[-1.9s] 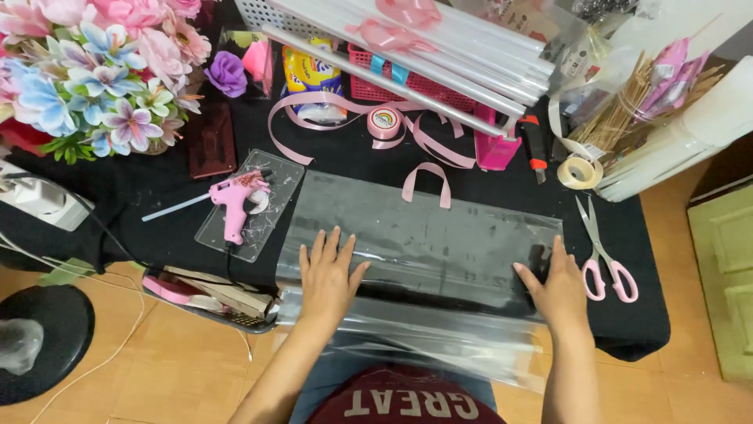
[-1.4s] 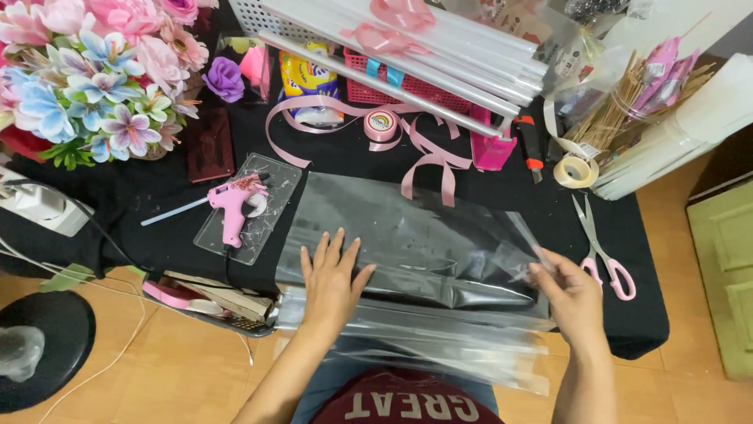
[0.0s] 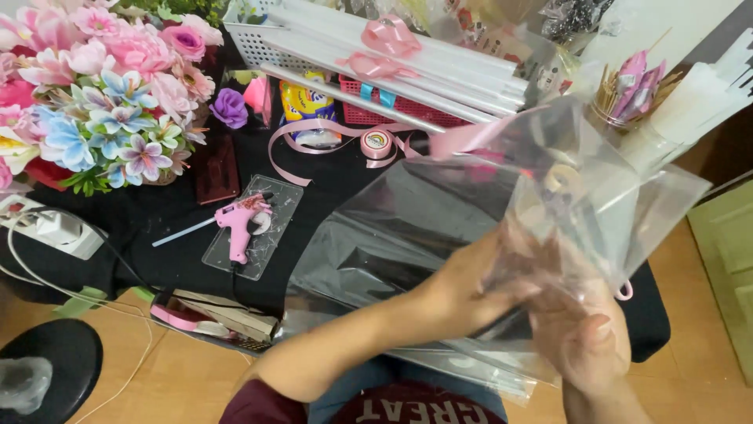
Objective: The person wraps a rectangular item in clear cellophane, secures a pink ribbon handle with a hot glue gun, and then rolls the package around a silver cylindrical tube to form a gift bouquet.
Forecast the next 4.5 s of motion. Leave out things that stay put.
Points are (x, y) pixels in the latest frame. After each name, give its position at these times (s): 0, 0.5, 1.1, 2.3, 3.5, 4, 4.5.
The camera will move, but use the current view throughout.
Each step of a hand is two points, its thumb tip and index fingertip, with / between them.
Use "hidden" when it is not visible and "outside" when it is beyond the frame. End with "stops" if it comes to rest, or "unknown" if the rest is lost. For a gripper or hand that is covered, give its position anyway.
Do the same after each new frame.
clear cellophane bag: (482, 236) (413, 212) (293, 188) (436, 216) (425, 262) (418, 268) (417, 257)
left hand: (531, 290)/(540, 238) (378, 116)/(427, 96) (133, 43)/(141, 1) (251, 69)/(256, 84) (386, 286)/(384, 240) (390, 253)/(387, 223) (415, 270)/(407, 231)
right hand: (600, 310)/(545, 225) (496, 133)/(524, 94) (343, 201)/(368, 134) (679, 76)/(677, 78) (488, 282)/(490, 242) (484, 293)/(490, 256) (488, 275)/(499, 246)

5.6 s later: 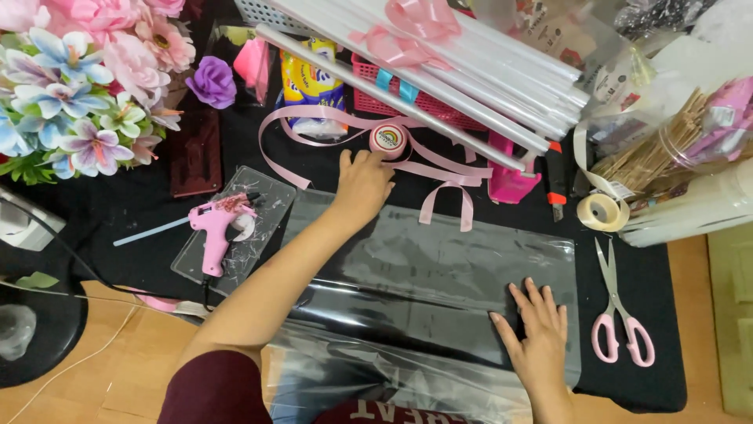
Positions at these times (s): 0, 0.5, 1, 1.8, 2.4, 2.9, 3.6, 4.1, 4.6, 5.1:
short pink ribbon strip: (426, 171) (408, 145) (467, 245) (449, 235) (450, 206) (440, 232) (420, 231) (422, 229) (416, 238) (409, 268)
left hand: (388, 184)/(388, 178) (366, 152)/(373, 141) (437, 254)/(450, 244) (419, 254)/(420, 247) (427, 230)/(426, 230) (411, 260)/(409, 263) (396, 256)/(392, 261) (394, 252)/(397, 256) (409, 270)/(397, 253) (408, 273)/(396, 256)
right hand: (496, 318)/(511, 288) (495, 317)/(510, 287) (467, 296)/(498, 254) (467, 262)/(460, 255) (465, 234)/(475, 226) (455, 250)/(458, 247) (432, 255)/(429, 244) (425, 257)/(430, 232) (420, 263)/(421, 240) (403, 288)/(399, 241)

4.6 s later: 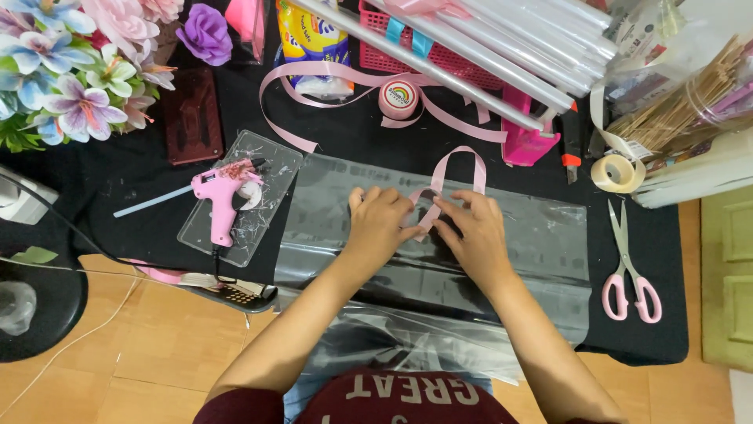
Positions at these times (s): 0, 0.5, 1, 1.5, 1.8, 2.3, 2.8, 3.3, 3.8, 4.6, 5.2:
short pink ribbon strip: (429, 198) (422, 228) (409, 206) (402, 203) (403, 205) (409, 204) (405, 204) (404, 204) (408, 206) (416, 205) (417, 206)
pink hot glue gun: (219, 193) (219, 193) (219, 193) (219, 193) (219, 193) (219, 193) (219, 193) (207, 181) (294, 215) (369, 214) (374, 216)
left hand: (422, 231)/(409, 213) (421, 234)/(409, 216) (339, 212)/(331, 211) (381, 263)/(380, 239) (434, 287)/(413, 237) (427, 278)/(402, 235) (264, 222)/(235, 218) (231, 207)/(206, 203) (312, 239)/(315, 230) (373, 246)/(355, 194) (373, 247)/(359, 195)
right hand: (433, 223)/(435, 199) (416, 248)/(411, 201) (414, 248)/(404, 208) (414, 237)/(400, 206) (419, 233)/(400, 207) (419, 231)/(402, 207) (422, 231)/(403, 207) (421, 230)/(403, 205) (419, 231)/(403, 208) (422, 229)/(410, 199) (424, 230)/(410, 199)

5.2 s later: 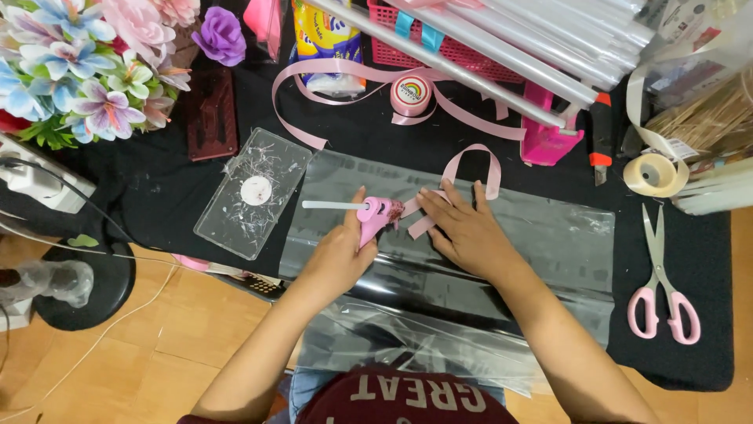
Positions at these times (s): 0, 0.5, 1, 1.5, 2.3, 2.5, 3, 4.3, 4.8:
pink hot glue gun: (375, 216) (376, 217) (380, 219) (369, 232) (389, 247) (390, 246) (389, 250) (215, 194) (226, 185)
left hand: (372, 247)/(361, 195) (372, 250)/(364, 198) (369, 252)/(368, 197) (372, 265)/(354, 204) (390, 278)/(376, 221) (390, 276)/(377, 220) (387, 279)/(378, 223) (232, 206)/(228, 210) (238, 197)/(214, 201)

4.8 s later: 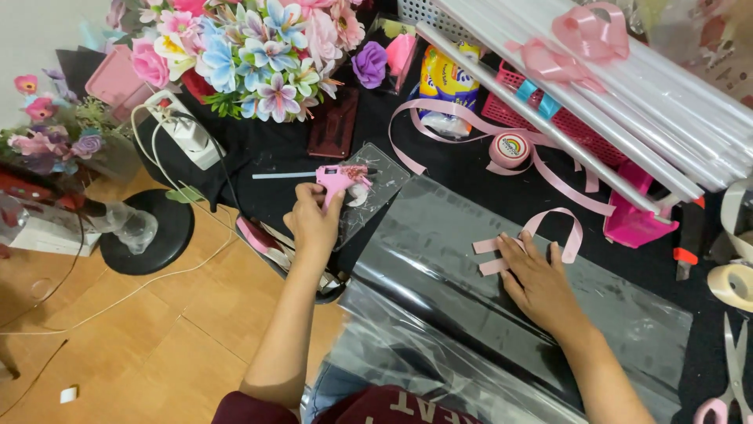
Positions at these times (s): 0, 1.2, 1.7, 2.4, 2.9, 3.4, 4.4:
short pink ribbon strip: (492, 245) (496, 243) (498, 244) (506, 260) (506, 266) (506, 266) (585, 220)
left hand: (342, 195)/(320, 192) (490, 276)/(490, 281) (491, 278)/(487, 282) (490, 291)/(482, 293) (475, 279)/(469, 281) (478, 261)/(477, 268) (550, 226)/(558, 217)
right hand: (502, 274)/(497, 241) (504, 270)/(504, 240) (508, 260)/(504, 248) (511, 256)/(499, 255) (527, 257)/(514, 247) (520, 259)/(514, 251) (598, 254)/(599, 242)

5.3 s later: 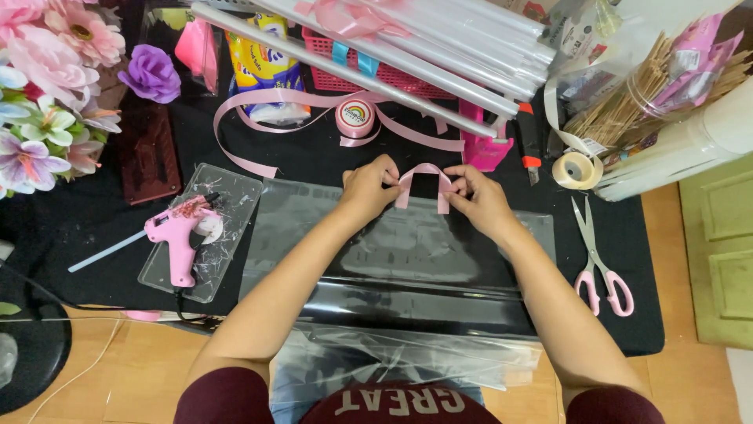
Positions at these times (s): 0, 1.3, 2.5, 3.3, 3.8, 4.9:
left hand: (398, 191)/(396, 180) (409, 231)/(399, 202) (408, 226)/(400, 184) (368, 210)/(356, 180) (352, 181)/(386, 187) (331, 251)/(333, 228)
right hand: (448, 198)/(446, 173) (446, 234)/(443, 209) (457, 233)/(468, 189) (471, 276)/(469, 234) (533, 210)/(554, 176) (525, 259)/(531, 234)

